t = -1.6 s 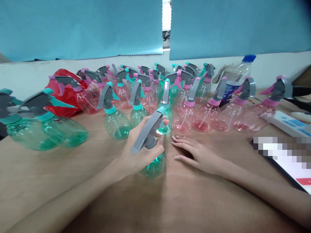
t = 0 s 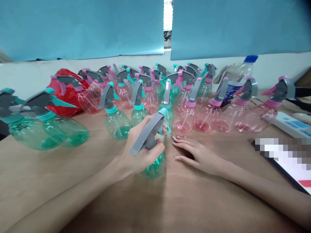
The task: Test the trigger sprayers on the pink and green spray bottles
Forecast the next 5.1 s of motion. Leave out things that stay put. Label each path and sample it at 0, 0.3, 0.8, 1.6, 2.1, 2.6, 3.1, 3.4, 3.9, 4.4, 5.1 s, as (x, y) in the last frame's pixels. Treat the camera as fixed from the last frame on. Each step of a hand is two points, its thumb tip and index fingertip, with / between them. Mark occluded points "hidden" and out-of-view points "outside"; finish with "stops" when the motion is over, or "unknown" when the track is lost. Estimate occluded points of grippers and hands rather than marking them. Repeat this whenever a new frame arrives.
green spray bottle with grey trigger head: (152, 150) (151, 150) (152, 149) (153, 149) (152, 149) (153, 149) (152, 149) (152, 149) (153, 145) (152, 146) (90, 150)
left hand: (159, 143)/(164, 132) (160, 143)/(162, 132) (161, 141)/(167, 124) (163, 140)/(167, 118) (164, 142)/(167, 118) (164, 141)/(168, 123) (161, 140)/(166, 128) (162, 140)/(165, 128) (165, 137)/(167, 115) (169, 149)/(158, 109) (90, 161)/(84, 148)

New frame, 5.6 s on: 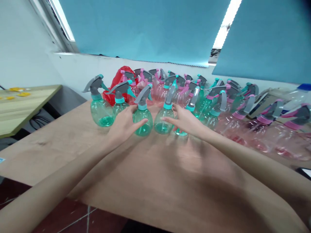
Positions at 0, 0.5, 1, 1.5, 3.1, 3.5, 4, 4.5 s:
green spray bottle with grey trigger head: (166, 112) (166, 113) (175, 136) (209, 151) hidden (211, 142) stops
left hand: (147, 119)/(141, 107) (147, 115)/(139, 102) (185, 143)/(178, 115) (227, 140)/(230, 126) unknown
right hand: (161, 118)/(168, 106) (160, 119)/(167, 110) (173, 146)/(175, 130) (204, 167)/(208, 147) (219, 164)/(211, 147) stops

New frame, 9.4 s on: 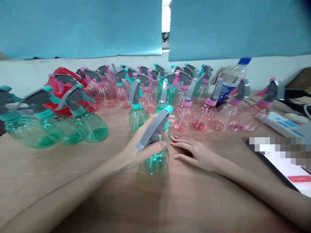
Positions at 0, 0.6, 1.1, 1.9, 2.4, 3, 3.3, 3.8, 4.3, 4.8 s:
left hand: (167, 143)/(172, 120) (166, 142)/(173, 116) (168, 141)/(172, 117) (165, 139)/(168, 128) (166, 141)/(172, 121) (166, 140)/(173, 116) (167, 139)/(172, 118) (167, 140)/(172, 121) (166, 140)/(173, 120) (165, 140)/(170, 124)

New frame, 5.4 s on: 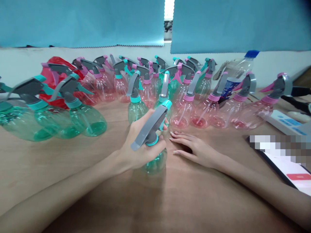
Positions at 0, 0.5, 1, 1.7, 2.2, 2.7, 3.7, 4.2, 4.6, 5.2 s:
green spray bottle with grey trigger head: (153, 146) (155, 143) (151, 145) (108, 123) (111, 114) (111, 110) stops
green spray bottle with grey trigger head: (137, 106) (137, 106) (137, 106) (137, 106) (137, 106) (137, 106) (139, 115) (144, 145) (156, 140) (156, 142)
left hand: (162, 137)/(165, 126) (166, 135)/(167, 110) (161, 138)/(159, 111) (88, 150)/(84, 132) (91, 160)/(95, 151) (98, 159)/(104, 152) (120, 145)/(122, 141) (162, 136)/(158, 114) (167, 133)/(172, 120) (165, 136)/(171, 120)
right hand: (176, 154)/(169, 140) (176, 156)/(168, 140) (150, 177)/(153, 141) (100, 138)/(113, 117) (105, 125)/(118, 107) (117, 127)/(122, 114) (130, 124)/(142, 109) (132, 169)/(149, 137) (158, 172)/(163, 140) (173, 163)/(168, 141)

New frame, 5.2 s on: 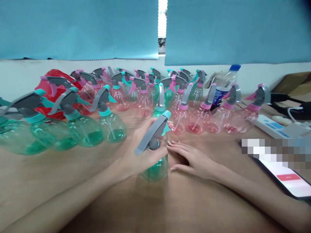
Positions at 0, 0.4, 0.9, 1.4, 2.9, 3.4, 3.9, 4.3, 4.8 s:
left hand: (163, 145)/(168, 129) (163, 146)/(162, 137) (161, 146)/(164, 135) (165, 143)/(166, 130) (165, 143)/(169, 128) (163, 145)/(162, 139) (164, 145)/(164, 137) (164, 144)/(168, 130) (163, 143)/(168, 130)

